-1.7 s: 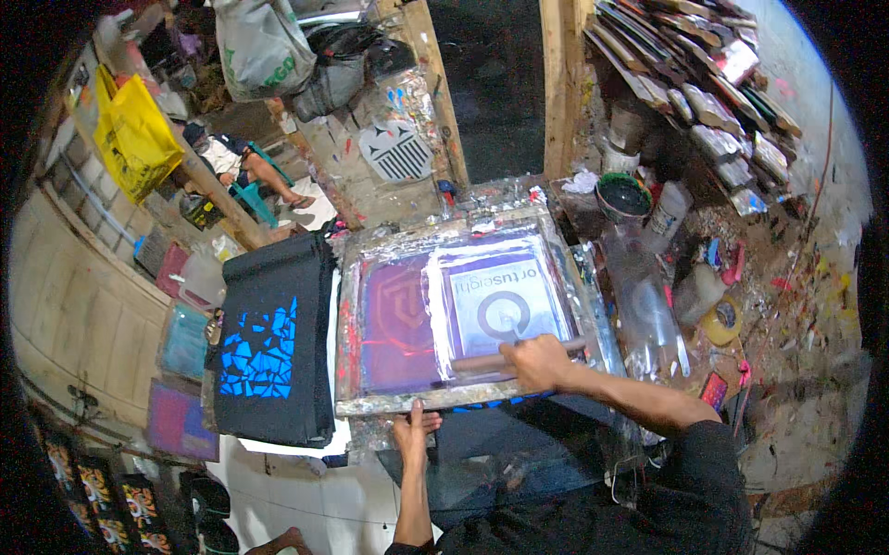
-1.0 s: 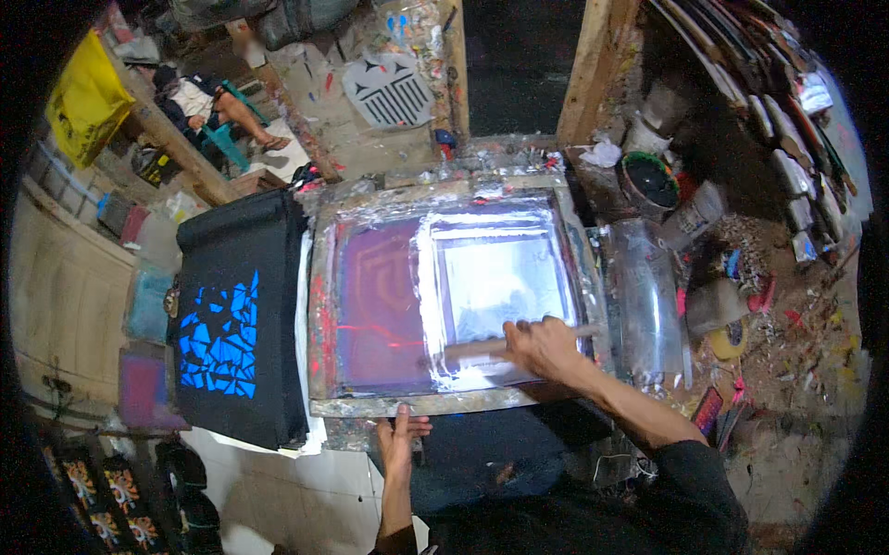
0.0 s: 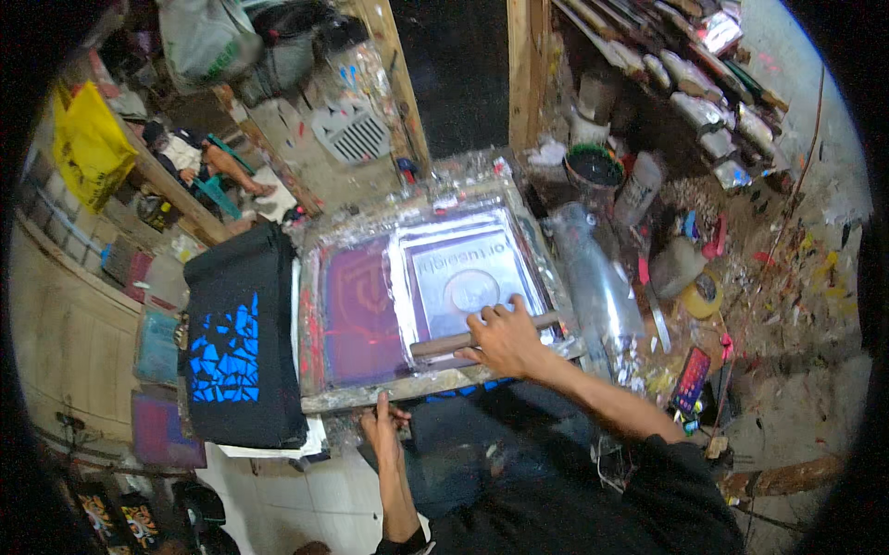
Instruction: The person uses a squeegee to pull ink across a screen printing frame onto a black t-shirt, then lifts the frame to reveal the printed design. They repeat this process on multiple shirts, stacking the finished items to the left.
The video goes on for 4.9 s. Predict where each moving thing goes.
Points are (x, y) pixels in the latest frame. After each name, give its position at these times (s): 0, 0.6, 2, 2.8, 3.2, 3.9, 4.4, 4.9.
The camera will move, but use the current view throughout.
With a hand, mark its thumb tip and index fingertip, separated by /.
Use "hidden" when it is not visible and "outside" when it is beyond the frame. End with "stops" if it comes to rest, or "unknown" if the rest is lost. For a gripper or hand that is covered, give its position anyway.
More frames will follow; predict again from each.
wooden squeegee: (486, 336) (403, 97) (398, 69) (416, 114) (480, 331) (474, 296) (447, 216) (487, 341)
screen printing frame with purple mesh: (433, 302) (362, 173) (377, 145) (381, 182) (421, 301) (422, 304) (422, 303) (431, 304)
black fabric piece with blue pattern: hidden hidden (469, 339) (483, 408) stops
left hand: (377, 392)/(386, 404) (509, 302)/(501, 275) (444, 374)/(427, 343) (440, 311)/(409, 281) (376, 391)/(382, 397) (382, 403)/(386, 409) (380, 402)/(381, 409) (376, 398)/(382, 406)
right hand: (464, 350)/(483, 327) (374, 110)/(438, 91) (359, 78)/(409, 55) (377, 135)/(421, 111) (470, 346)/(476, 325) (465, 301)/(472, 285) (433, 241)/(443, 218) (467, 353)/(482, 331)

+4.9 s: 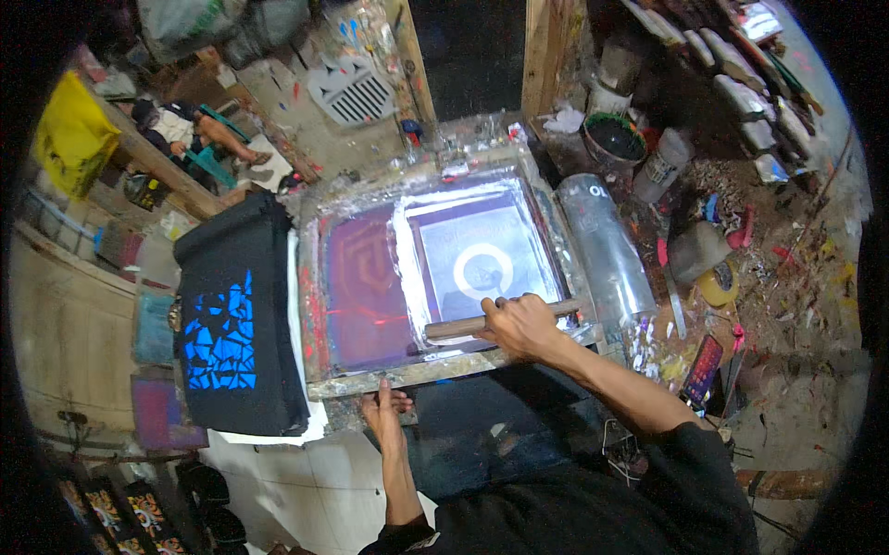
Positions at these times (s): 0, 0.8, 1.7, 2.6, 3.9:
wooden squeegee: (501, 321) (425, 36) (428, 27) outside (473, 219)
screen printing frame with purple mesh: (439, 277) (368, 121) (358, 133) (389, 88) (426, 273)
black fabric piece with blue pattern: (493, 391) (493, 391) (203, 418) (106, 517) hidden
black fabric piece with blue pattern: hidden hidden (478, 334) (491, 325) (493, 397)
left hand: (382, 380)/(387, 387) (493, 253)/(485, 228) (337, 303)/(298, 276) (445, 370)/(429, 331) (393, 380)/(393, 382)
right hand: (480, 334)/(496, 310) (381, 40)/(458, 35) (384, 26)/(454, 21) (362, 9)/outside (461, 236)/(466, 222)

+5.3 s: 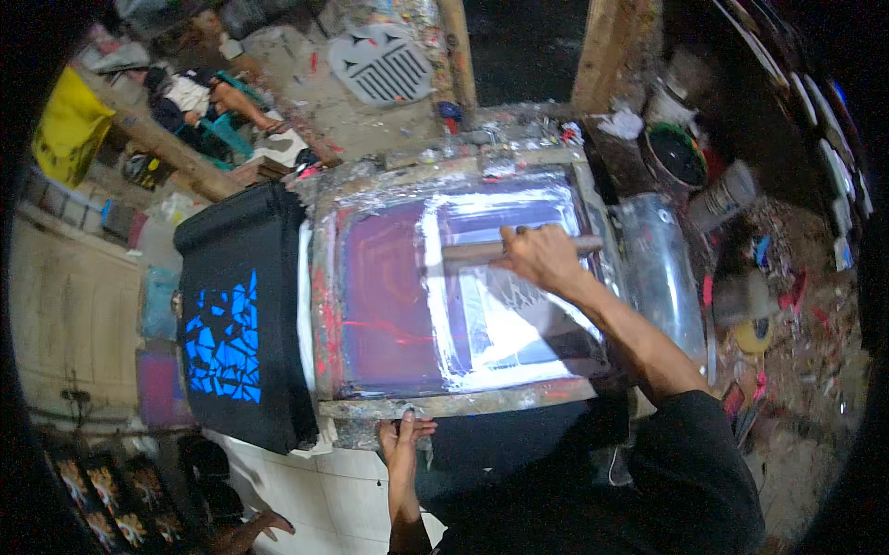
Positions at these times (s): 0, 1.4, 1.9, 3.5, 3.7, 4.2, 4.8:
wooden squeegee: (521, 250) (510, 5) outside (543, 94) (556, 288) (531, 296) (510, 186)
screen printing frame with purple mesh: (458, 284) (429, 120) (392, 128) (450, 189) (458, 287) stops
black fabric piece with blue pattern: (514, 433) (524, 323) (273, 349) hidden hidden hidden hidden
left hand: (407, 410)/(404, 413) (432, 207)/(419, 192) (142, 396)/(127, 400) (514, 356)/(463, 307) (381, 383)/(359, 351) (416, 398)/(417, 400) (414, 405)/(415, 403)
right hand: (498, 264)/(515, 240) (465, 15)/(562, 18) outside (481, 95)/(554, 69) (506, 317)/(547, 251) (529, 300)/(527, 293) (489, 210)/(500, 184)

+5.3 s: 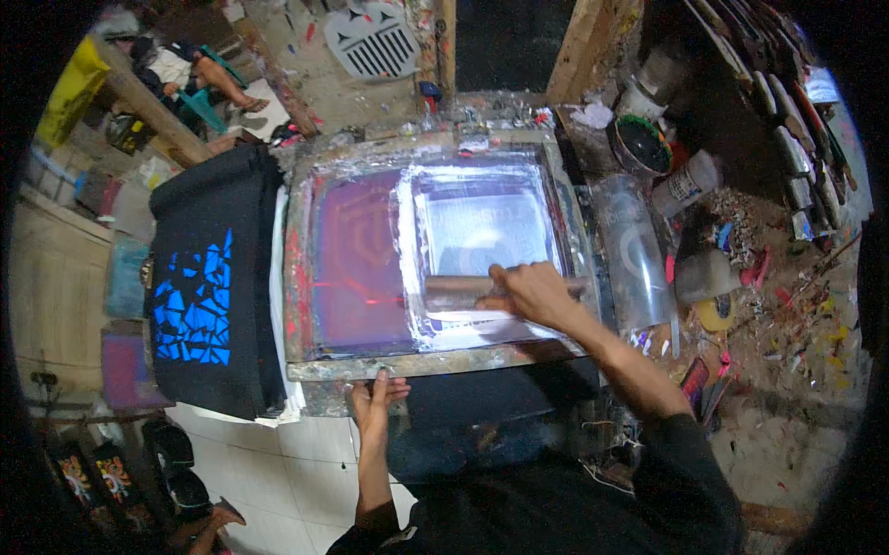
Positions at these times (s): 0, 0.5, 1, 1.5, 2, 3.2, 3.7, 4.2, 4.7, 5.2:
wooden squeegee: (506, 289) (493, 244) (516, 314) (518, 20) outside outside outside (537, 136) (494, 309) (492, 255)
screen printing frame with purple mesh: (433, 257) (428, 261) (442, 259) (454, 88) (394, 68) (432, 51) (431, 43) (439, 183) (435, 254) (429, 247)
black fabric piece with blue pattern: (497, 394) (497, 394) (497, 394) (494, 295) (324, 302) (204, 364) (204, 364) hidden hidden hidden
black fabric piece with blue pattern: hidden hidden hidden hidden (533, 317) (491, 318) (499, 308) (494, 395) stops
left hand: (382, 370)/(379, 370) (379, 374)/(377, 378) (360, 366)/(364, 372) (410, 170)/(404, 158) (172, 292)/(170, 296) (437, 361)/(424, 319) (440, 366)/(423, 318) (379, 296)/(346, 263) (382, 366)/(382, 368) (387, 368)/(388, 369)
right hand: (481, 298)/(501, 278) (474, 256)/(490, 233) (488, 329)/(521, 305) (459, 15)/(533, 34) outside outside outside (475, 161)/(516, 128) (488, 307)/(490, 293) (481, 271)/(485, 237)

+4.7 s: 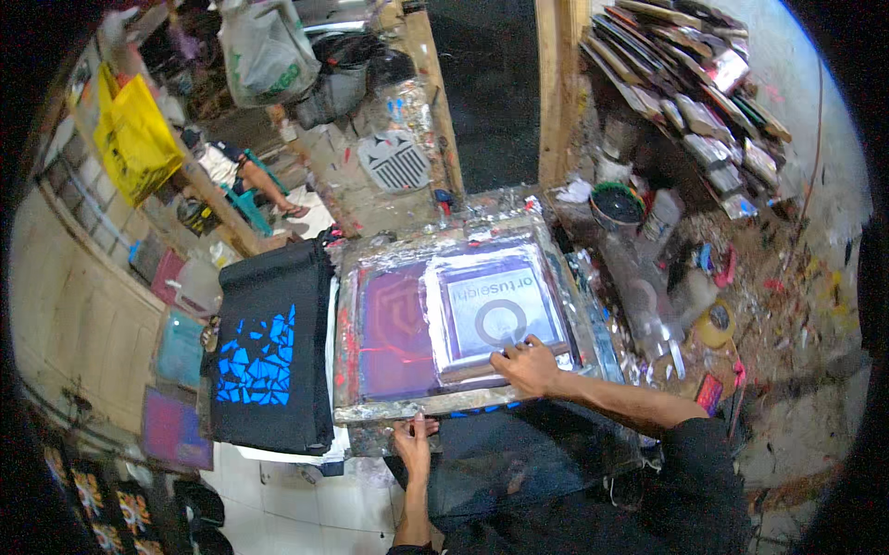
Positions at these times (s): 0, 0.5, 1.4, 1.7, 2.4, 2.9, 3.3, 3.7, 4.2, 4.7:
wooden squeegee: (506, 361) (502, 320) (484, 247) (503, 314) (505, 286) (461, 124) (450, 92) (442, 88) (453, 84) (452, 87)
screen printing frame with purple mesh: (456, 322) (452, 320) (453, 324) (458, 329) (446, 283) (429, 193) (408, 178) (404, 175) (401, 166) (396, 171)
black fabric piece with blue pattern: (500, 427) (500, 427) (500, 427) (500, 427) (500, 427) (501, 365) (480, 357) (276, 382) (248, 429) hidden
black fabric piece with blue pattern: (268, 354) (268, 354) (268, 354) (268, 354) (268, 354) (268, 354) (268, 354) (268, 354) (273, 321) (267, 350)
left hand: (417, 415)/(417, 419) (421, 418)/(422, 421) (417, 420)/(417, 425) (416, 425)/(414, 427) (395, 369)/(393, 364) (450, 303)/(423, 287) (394, 335)/(392, 338) (189, 378)/(176, 378) (305, 270)/(301, 251) (291, 263)/(286, 254)
right hand: (500, 359)/(501, 348) (493, 332)/(496, 307) (470, 268)/(477, 249) (487, 325)/(499, 307) (473, 304)/(512, 279) (429, 137)/(477, 122) (426, 98)/(471, 91) (428, 89)/(470, 84) (437, 89)/(482, 92) (433, 94)/(477, 98)

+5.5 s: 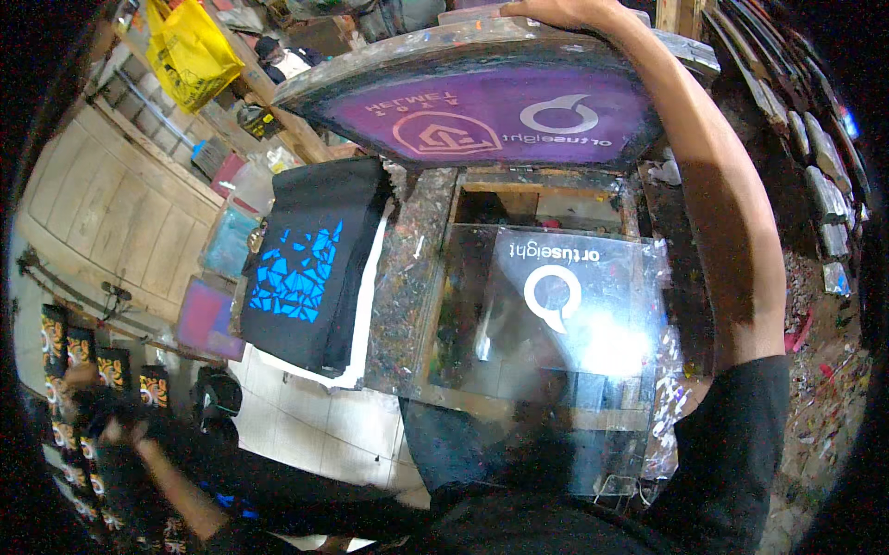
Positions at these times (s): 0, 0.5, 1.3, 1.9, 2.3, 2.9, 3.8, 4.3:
wooden squeegee: (545, 14) (550, 45) (545, 37) (542, 16) (543, 13) (539, 9) (554, 347) (557, 246)
screen printing frame with purple mesh: (489, 108) (510, 117) (495, 114) (497, 106) (496, 101) (495, 102) (507, 280) (506, 280)
black fabric piece with blue pattern: (264, 497) (441, 362) (540, 335) (540, 337) (545, 334) (544, 339) (517, 407) (517, 407)
left hand: (155, 363)/(136, 352) (512, 267)/(515, 246) (480, 329)/(444, 310) (493, 356)/(483, 315) (494, 356)/(487, 315) (489, 360)/(484, 325) (430, 362)/(421, 361) (430, 372)/(416, 363)
right hand: (503, 10)/(542, 6) (497, 45)/(553, 36) (496, 38)/(550, 27) (507, 18)/(554, 15) (505, 13)/(543, 9) (498, 14)/(533, 9) (545, 351)/(549, 334) (540, 257)/(556, 242)

